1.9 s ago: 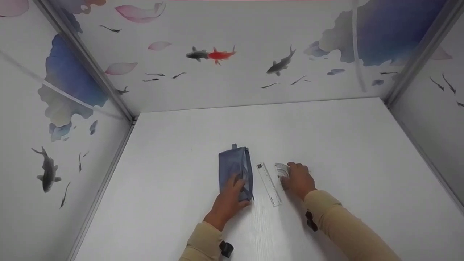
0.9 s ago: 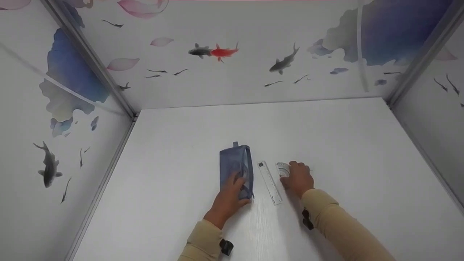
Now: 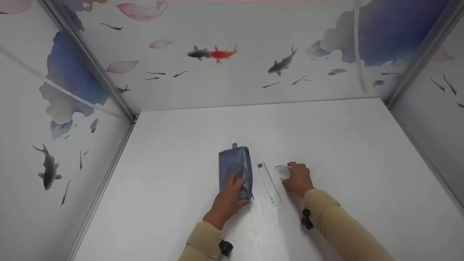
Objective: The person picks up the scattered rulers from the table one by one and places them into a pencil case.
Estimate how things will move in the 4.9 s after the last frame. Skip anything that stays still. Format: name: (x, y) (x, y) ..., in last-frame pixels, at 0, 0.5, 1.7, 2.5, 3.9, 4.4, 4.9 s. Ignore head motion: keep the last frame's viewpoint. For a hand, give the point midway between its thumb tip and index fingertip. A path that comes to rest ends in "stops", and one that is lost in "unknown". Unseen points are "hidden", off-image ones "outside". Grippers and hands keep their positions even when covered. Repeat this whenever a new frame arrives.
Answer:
clear plastic protractor: (283, 172) (284, 173) (288, 171) (288, 170) (278, 167) (270, 165) (264, 164)
right hand: (289, 173) (290, 174) (295, 172) (295, 170) (282, 166) (277, 165) (270, 164)

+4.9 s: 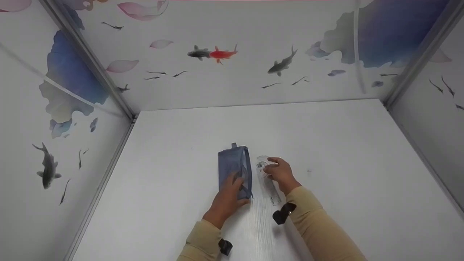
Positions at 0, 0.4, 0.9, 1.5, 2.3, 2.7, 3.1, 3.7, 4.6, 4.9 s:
clear plastic protractor: (264, 164) (257, 165) (253, 165) (250, 168) hidden hidden hidden hidden hidden hidden
right hand: (269, 164) (262, 166) (257, 167) (256, 169) (254, 171) (255, 170) (261, 169) (269, 169) (274, 172) (274, 174)

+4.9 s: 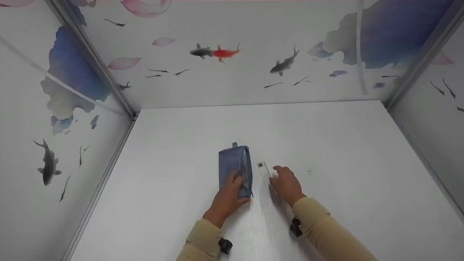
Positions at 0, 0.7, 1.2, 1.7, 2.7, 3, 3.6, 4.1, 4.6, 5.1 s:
right hand: (275, 173) (278, 180) (278, 186) (276, 189) (279, 189) (280, 188) (282, 185) (283, 188) stops

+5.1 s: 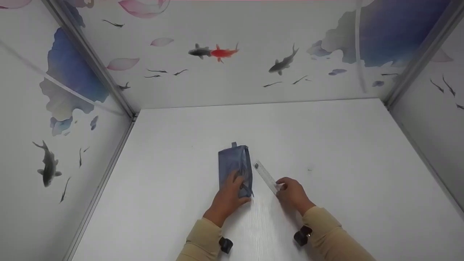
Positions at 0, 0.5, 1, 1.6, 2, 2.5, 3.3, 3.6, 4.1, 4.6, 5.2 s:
clear straight ruler: (269, 180) (268, 179) (268, 177) (269, 174) (266, 172) (260, 171) (254, 167) (252, 167) (250, 168) hidden hidden
right hand: (280, 188) (280, 187) (278, 187) (279, 183) (276, 181) (270, 179) (262, 175) stops

